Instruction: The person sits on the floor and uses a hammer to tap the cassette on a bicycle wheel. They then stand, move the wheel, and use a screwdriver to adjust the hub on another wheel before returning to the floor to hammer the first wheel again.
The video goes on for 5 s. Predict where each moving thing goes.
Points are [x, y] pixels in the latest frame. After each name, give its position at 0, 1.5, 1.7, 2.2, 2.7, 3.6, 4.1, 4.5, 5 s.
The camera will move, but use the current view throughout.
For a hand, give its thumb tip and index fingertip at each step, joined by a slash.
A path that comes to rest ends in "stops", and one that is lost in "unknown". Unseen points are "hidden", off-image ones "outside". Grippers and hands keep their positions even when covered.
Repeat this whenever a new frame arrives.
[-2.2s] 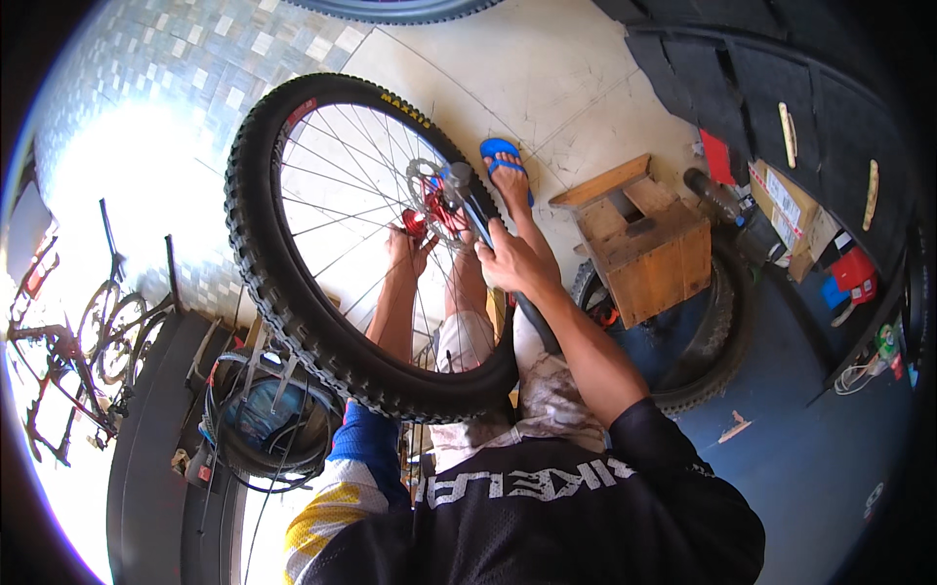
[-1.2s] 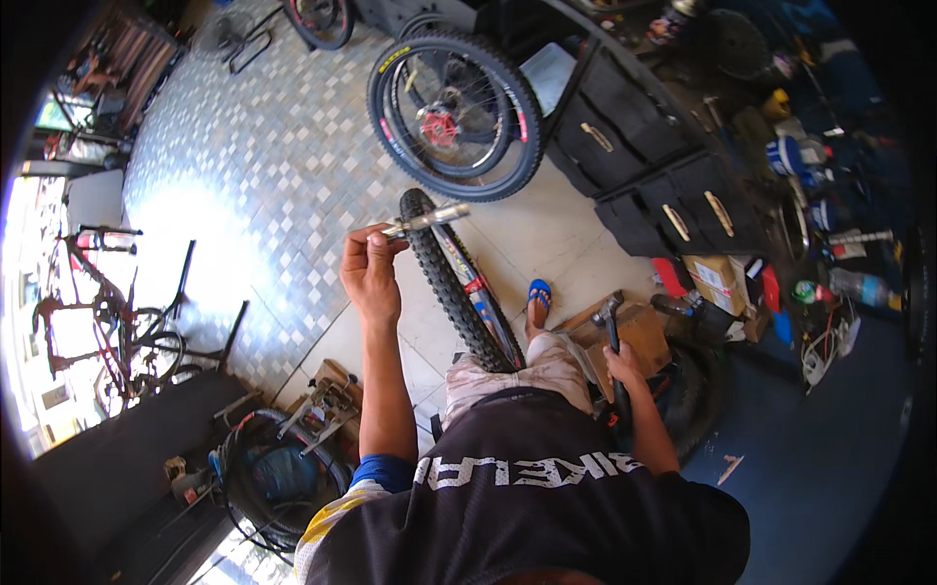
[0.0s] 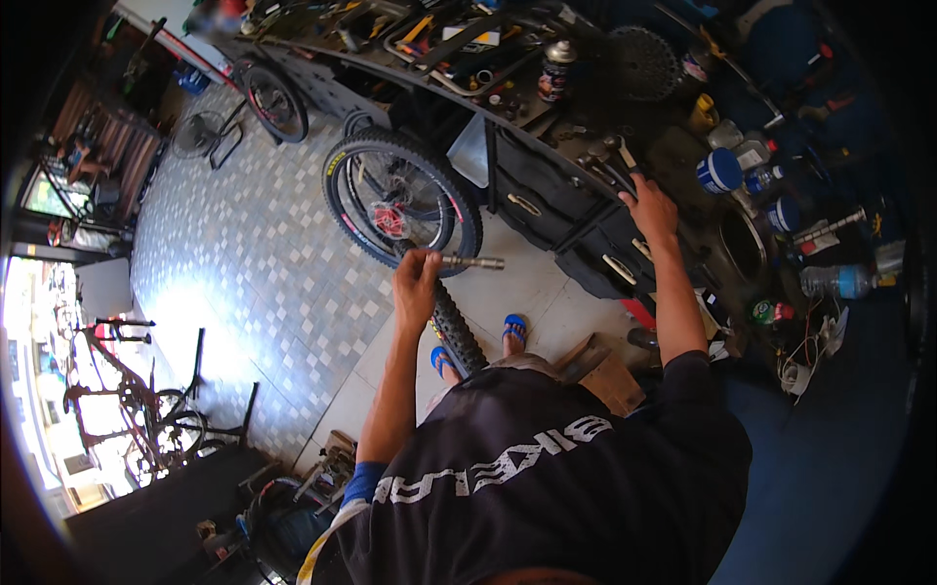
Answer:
black knobby bicycle wheel with red hub: [451, 325] [451, 325] [451, 325] [451, 325] [451, 325] [419, 312] [395, 348] [384, 365] [416, 352]
silver metal axle tube: [468, 262] [662, 179] [664, 163] [650, 143] [657, 151] stops
small metal hub bearing: hidden [427, 247] [453, 273] [433, 290] [512, 247] hidden hidden hidden [575, 300]
left hand: [435, 252]/[437, 258] [437, 262]/[435, 236] [461, 288]/[457, 258] [441, 299]/[428, 284] [495, 254]/[499, 254] [447, 346]/[433, 324] [441, 397]/[446, 386] [397, 382]/[403, 370] [414, 367]/[405, 345]
right hand: [622, 193]/[634, 175] [666, 190]/[672, 186] [671, 171]/[674, 165] [637, 154]/[650, 147] [513, 259]/[510, 231] [569, 236]/[575, 211] [507, 340]/[504, 319] [487, 344]/[484, 326] [570, 306]/[571, 288]

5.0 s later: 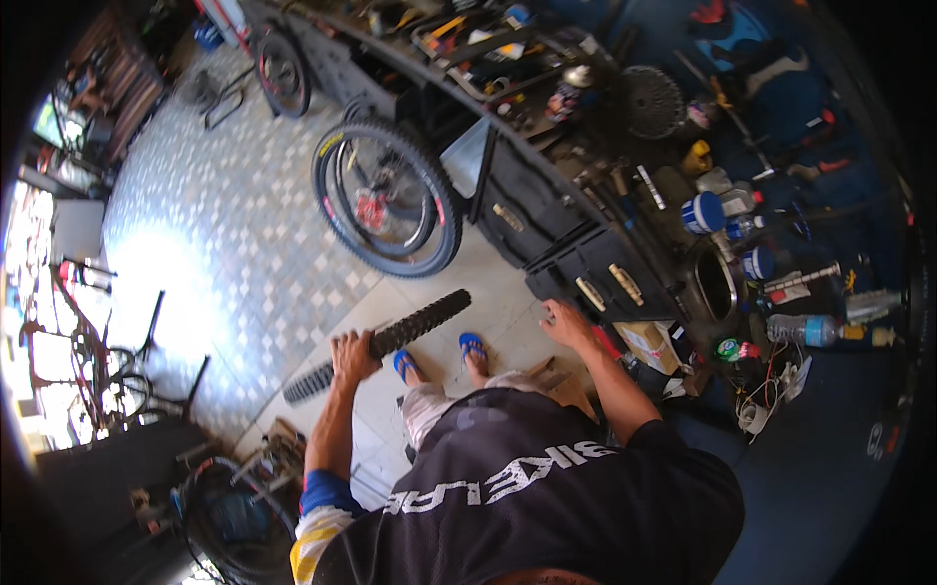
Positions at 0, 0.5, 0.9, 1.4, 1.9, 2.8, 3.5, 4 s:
black knobby bicycle wheel with red hub: [381, 344] [382, 351] [372, 341] [371, 303] [369, 298] [364, 311] [359, 373] [330, 349]
small metal hub bearing: [546, 317] [519, 318] [493, 205] hidden hidden hidden hidden hidden
olive green rag: hidden hidden hidden hidden [509, 18] [503, 8] [550, 316] [574, 312]
left hand: [375, 360]/[370, 336] [383, 355]/[354, 344] [377, 354]/[350, 342] [373, 329]/[352, 320] [372, 333]/[348, 320] [367, 324]/[347, 315] [361, 363]/[338, 343] [171, 465]/[144, 371]
right hand: [540, 322]/[544, 305] [517, 318]/[522, 315] [499, 209]/[500, 196] [509, 25]/[497, 16] [502, 4]/[507, 2] outside [558, 262]/[560, 278] [604, 296]/[598, 292]

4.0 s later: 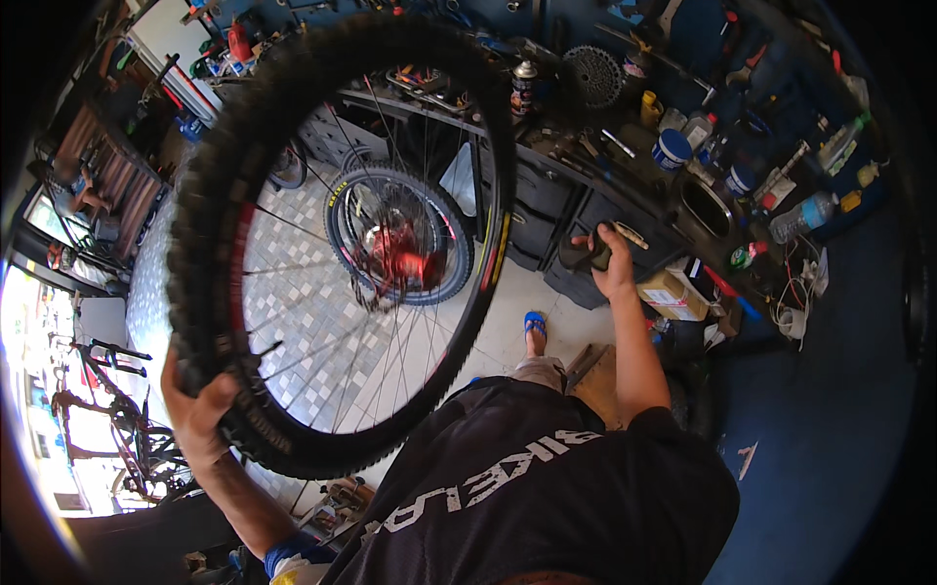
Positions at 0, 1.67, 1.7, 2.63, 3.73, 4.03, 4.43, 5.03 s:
black knobby bicycle wheel with red hub: [373, 256] [410, 157] [411, 157] [422, 153] [415, 157] stops
olive green rag: [583, 253] [495, 208] [495, 209] [544, 205] [496, 210] [498, 176] [506, 188] [483, 168]
left hand: [221, 376]/[203, 320] [227, 289]/[212, 237] [227, 289]/[212, 237] [233, 278]/[225, 235] [223, 309]/[207, 258] [215, 286]/[211, 246] [210, 273]/[211, 241] [213, 273]/[216, 242]
right hand: [602, 229]/[597, 230] [485, 186]/[469, 180] [484, 188]/[469, 182] [539, 178]/[532, 159] [486, 190]/[470, 175] [500, 191]/[485, 168] [505, 152]/[496, 162] [472, 147]/[479, 140]

